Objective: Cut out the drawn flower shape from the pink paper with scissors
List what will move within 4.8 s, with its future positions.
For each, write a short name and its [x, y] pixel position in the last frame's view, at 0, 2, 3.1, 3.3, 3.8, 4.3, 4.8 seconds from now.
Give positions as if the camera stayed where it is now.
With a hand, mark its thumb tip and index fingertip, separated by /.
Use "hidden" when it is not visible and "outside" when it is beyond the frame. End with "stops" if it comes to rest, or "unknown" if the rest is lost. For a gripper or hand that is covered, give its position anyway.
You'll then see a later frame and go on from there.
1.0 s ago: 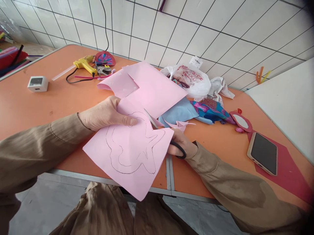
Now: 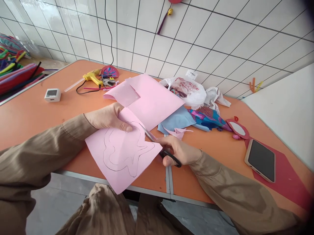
pink paper with drawn flower: [123, 149] [154, 104] [145, 109] [144, 108] [144, 109] [130, 89] [130, 87]
black-handled scissors: [160, 146] [164, 139] [164, 139] [164, 139] [167, 135] [178, 125] [179, 127]
left hand: [137, 131]/[142, 128] [142, 97]/[148, 103] [143, 111]/[142, 107] [142, 111]/[141, 107] [141, 111]/[141, 105] [131, 95]/[128, 90] [130, 95]/[129, 91]
right hand: [165, 167]/[146, 155] [167, 104]/[170, 113] [161, 141]/[161, 140] [161, 140]/[161, 139] [167, 139]/[162, 135] [170, 140]/[167, 129] [188, 141]/[166, 132]

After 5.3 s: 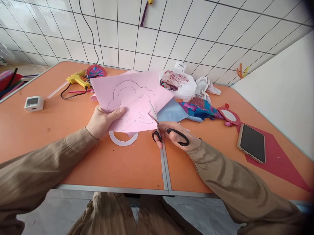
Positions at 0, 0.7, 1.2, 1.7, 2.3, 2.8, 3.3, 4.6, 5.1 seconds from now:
pink paper with drawn flower: [130, 102] [130, 103] [130, 104] [132, 107] [130, 107] [131, 109] [137, 117] [135, 117] [135, 117]
black-handled scissors: [161, 127] [159, 135] [160, 133] [157, 134] [159, 136] [162, 125] [165, 121] [162, 123] [163, 123]
left hand: [128, 108]/[126, 105] [127, 109]/[125, 102] [127, 109]/[126, 101] [130, 113]/[128, 104] [128, 113]/[128, 103] [129, 111]/[130, 112] [130, 115]/[134, 116] [133, 119]/[133, 115] [133, 119]/[133, 115]
right hand: [172, 134]/[154, 135] [172, 142]/[153, 142] [173, 140]/[153, 139] [167, 141]/[153, 139] [172, 142]/[154, 142] [170, 131]/[155, 134] [165, 131]/[157, 132] [165, 132]/[154, 133] [164, 133]/[155, 134]

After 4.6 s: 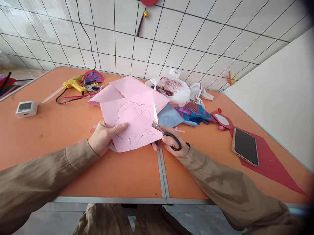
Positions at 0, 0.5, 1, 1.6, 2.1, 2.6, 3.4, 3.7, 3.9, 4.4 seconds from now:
pink paper with drawn flower: [132, 123] [132, 123] [118, 105] [117, 104] [133, 121] [141, 136] [130, 118] [130, 117] [124, 112] [123, 110]
black-handled scissors: [159, 129] [159, 129] [159, 130] [145, 147] [140, 155] [140, 155] [140, 155] [140, 152] [138, 152] [166, 139]
left hand: [130, 124]/[130, 120] [130, 124]/[130, 121] [117, 108]/[114, 103] [116, 108]/[112, 103] [129, 121]/[127, 115] [138, 133]/[138, 124] [125, 117]/[123, 113] [125, 116]/[123, 111] [121, 113]/[119, 108] [119, 110]/[116, 106]
right hand: [162, 137]/[151, 138] [161, 138]/[152, 139] [163, 138]/[150, 134] [152, 152]/[150, 147] [162, 123]/[158, 130] [152, 133]/[157, 136] [145, 156]/[139, 144] [150, 153]/[142, 147] [151, 152]/[138, 147] [179, 157]/[158, 138]

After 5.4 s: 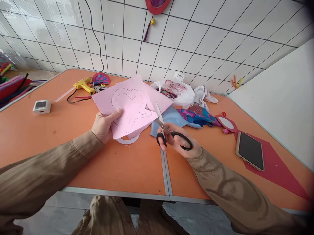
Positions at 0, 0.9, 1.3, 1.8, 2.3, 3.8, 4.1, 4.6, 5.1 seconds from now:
pink paper with drawn flower: [127, 108] [128, 110] [130, 113] [135, 119] stops
left hand: [125, 109]/[122, 104] [127, 111]/[124, 104] [130, 113]/[126, 106] [132, 119]/[129, 111] [133, 121]/[132, 116] [134, 120]/[131, 113] [135, 121]/[132, 114] stops
right hand: [175, 138]/[159, 133] [168, 136]/[154, 133] [169, 136]/[154, 134] [158, 135]/[148, 132] [160, 138]/[148, 133] [162, 141]/[147, 137] [160, 140]/[149, 138] [163, 139]/[150, 136] [163, 139]/[148, 134]

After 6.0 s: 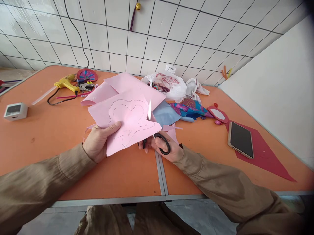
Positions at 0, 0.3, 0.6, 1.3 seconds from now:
left hand: [124, 122]/[124, 120] [124, 121]/[124, 118] [123, 122]/[122, 114] [125, 122]/[125, 114]

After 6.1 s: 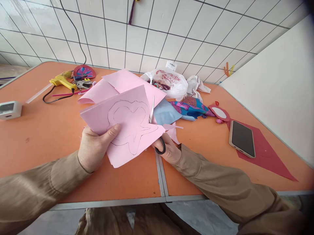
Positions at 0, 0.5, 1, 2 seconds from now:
right hand: [147, 134]/[139, 139] [150, 137]/[141, 136] [149, 134]/[146, 139] [148, 136]/[143, 137]

